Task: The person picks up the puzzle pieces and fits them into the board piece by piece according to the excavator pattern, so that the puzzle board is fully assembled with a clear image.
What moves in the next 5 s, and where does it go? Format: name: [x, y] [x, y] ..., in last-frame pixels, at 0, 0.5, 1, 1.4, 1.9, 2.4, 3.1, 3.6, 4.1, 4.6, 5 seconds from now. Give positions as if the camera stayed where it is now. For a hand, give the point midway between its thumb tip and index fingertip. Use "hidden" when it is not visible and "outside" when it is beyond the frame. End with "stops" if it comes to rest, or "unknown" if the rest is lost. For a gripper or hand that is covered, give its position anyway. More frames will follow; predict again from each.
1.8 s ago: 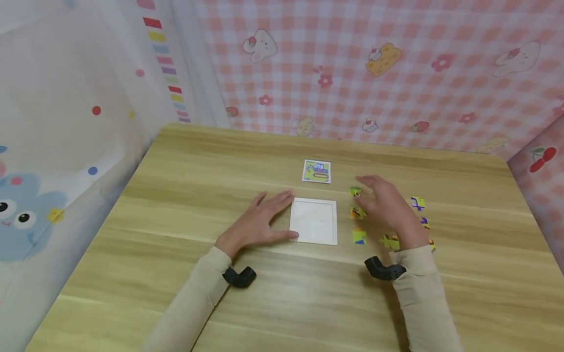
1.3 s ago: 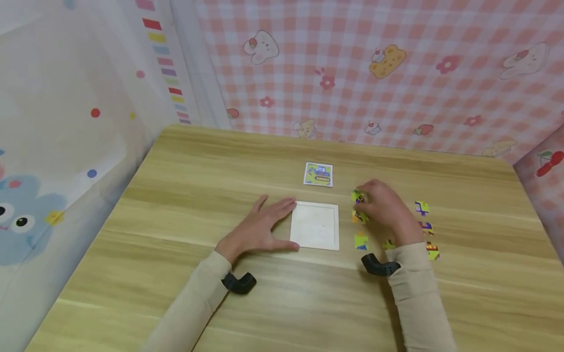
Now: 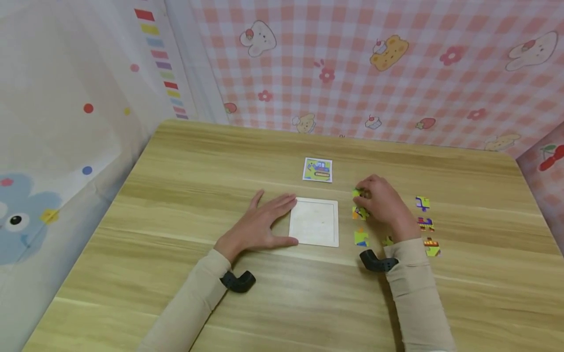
green corner puzzle piece with excavator arm: [358, 194] [358, 193] [346, 188] [309, 207] [306, 208] [305, 208] [302, 208] stops
right hand: [350, 193] [350, 192] [341, 186] [309, 201] [306, 202] [303, 207] [298, 210] [297, 209] [295, 207] [300, 212] [298, 213]

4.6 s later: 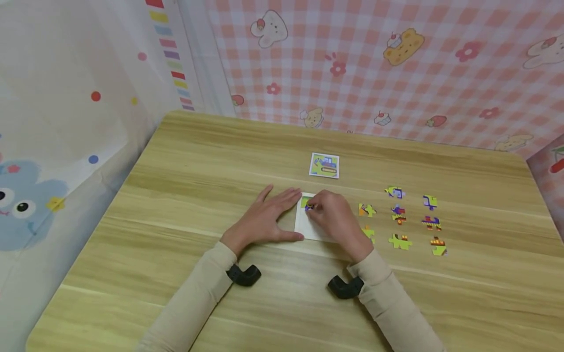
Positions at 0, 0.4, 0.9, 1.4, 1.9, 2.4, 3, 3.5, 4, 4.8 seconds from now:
green edge puzzle piece with blue cab window: [395, 192] [395, 192] [395, 192] [395, 192] [394, 191] [394, 190] [375, 181] [326, 197] [320, 202] [319, 203]
right hand: [305, 208] [304, 208] [326, 190] [387, 186] [383, 191] [383, 190] [366, 180] [326, 196] [322, 198] [319, 200]

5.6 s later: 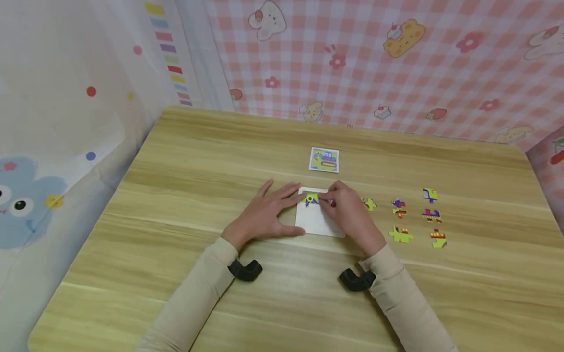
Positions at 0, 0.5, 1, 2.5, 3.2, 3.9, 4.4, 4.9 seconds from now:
green corner puzzle piece with blue cab rear: [430, 195] [430, 195] [430, 195] [429, 192] [431, 192] [413, 177] [340, 197] [334, 200]
right hand: [316, 198] [316, 197] [317, 197] [420, 191] [420, 192] [404, 174] [338, 192] [332, 195]

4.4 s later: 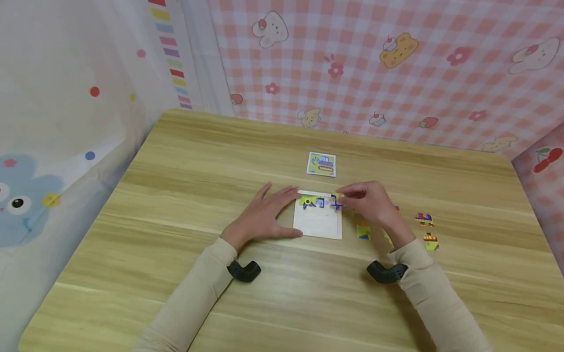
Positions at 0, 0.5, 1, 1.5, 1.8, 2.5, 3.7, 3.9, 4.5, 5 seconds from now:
green edge puzzle piece with orange patch: hidden hidden hidden hidden hidden hidden [362, 207] [361, 207] [362, 206] [356, 196]
right hand: [335, 196] [329, 198] [328, 198] [328, 200] [326, 203] [325, 204] [352, 205] [352, 206] [352, 207] [345, 195]

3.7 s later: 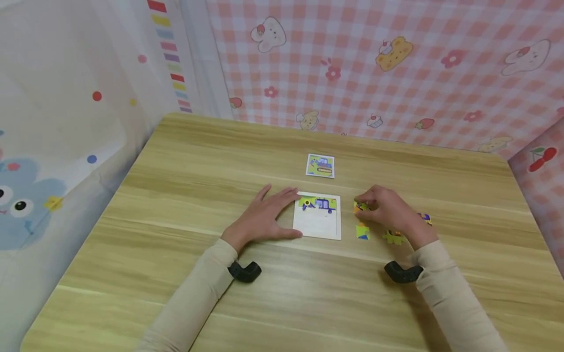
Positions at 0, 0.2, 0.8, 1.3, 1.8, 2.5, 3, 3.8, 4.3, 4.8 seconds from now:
green edge puzzle piece with orange patch: [360, 207] [360, 207] [360, 206] [354, 197] [314, 208] [304, 212] stops
right hand: [351, 206] [351, 206] [351, 208] [344, 196] [312, 204] [303, 207] [301, 208] stops

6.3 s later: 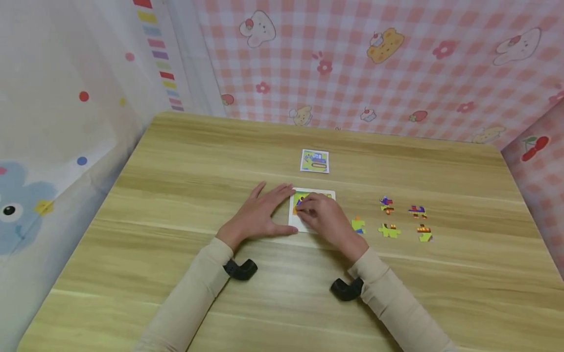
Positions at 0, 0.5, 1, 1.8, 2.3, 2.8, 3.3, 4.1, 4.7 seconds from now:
purple and red center puzzle piece: [387, 205] [387, 205] [387, 205] [386, 204] [386, 204] [385, 201] [386, 202] [381, 196] [325, 203]
right hand: [295, 210] [295, 209] [307, 196] [382, 201] [378, 202] [377, 202] [379, 203] [377, 194] [327, 199]

